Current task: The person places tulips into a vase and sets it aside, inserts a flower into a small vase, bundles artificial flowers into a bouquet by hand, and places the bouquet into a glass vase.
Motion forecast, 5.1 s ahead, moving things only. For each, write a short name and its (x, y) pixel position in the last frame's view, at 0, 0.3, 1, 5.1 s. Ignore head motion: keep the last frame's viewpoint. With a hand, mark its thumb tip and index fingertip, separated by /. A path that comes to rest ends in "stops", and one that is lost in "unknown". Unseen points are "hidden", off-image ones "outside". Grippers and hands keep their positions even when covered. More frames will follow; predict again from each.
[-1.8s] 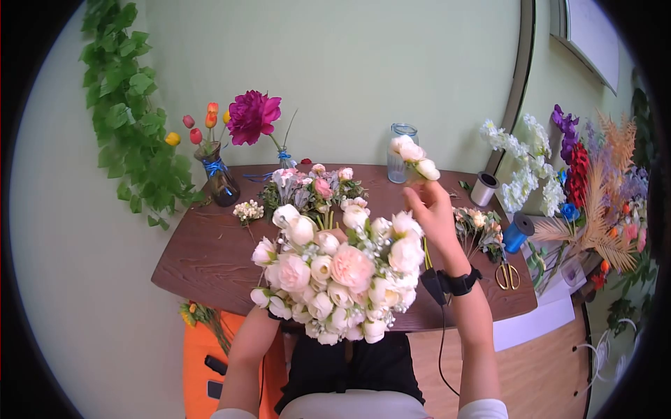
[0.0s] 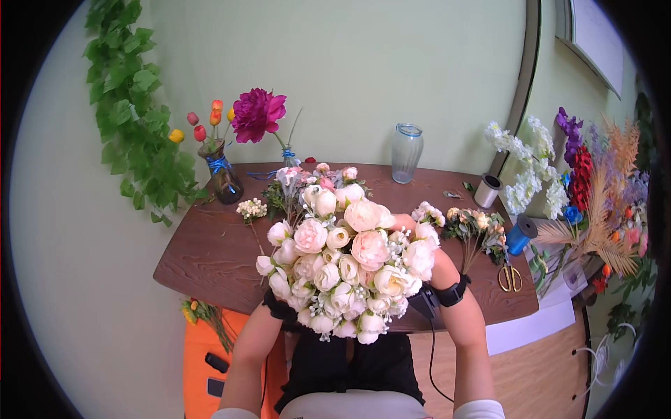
large white and blush peony bouquet: (344, 262) (335, 248) (267, 207) hidden
small pale pink flower sprig: (427, 218) (427, 218) (428, 219) (385, 219)
right hand: (381, 252)/(362, 228) (375, 250)/(370, 219) (424, 230)/(424, 230) (411, 200)/(396, 199)

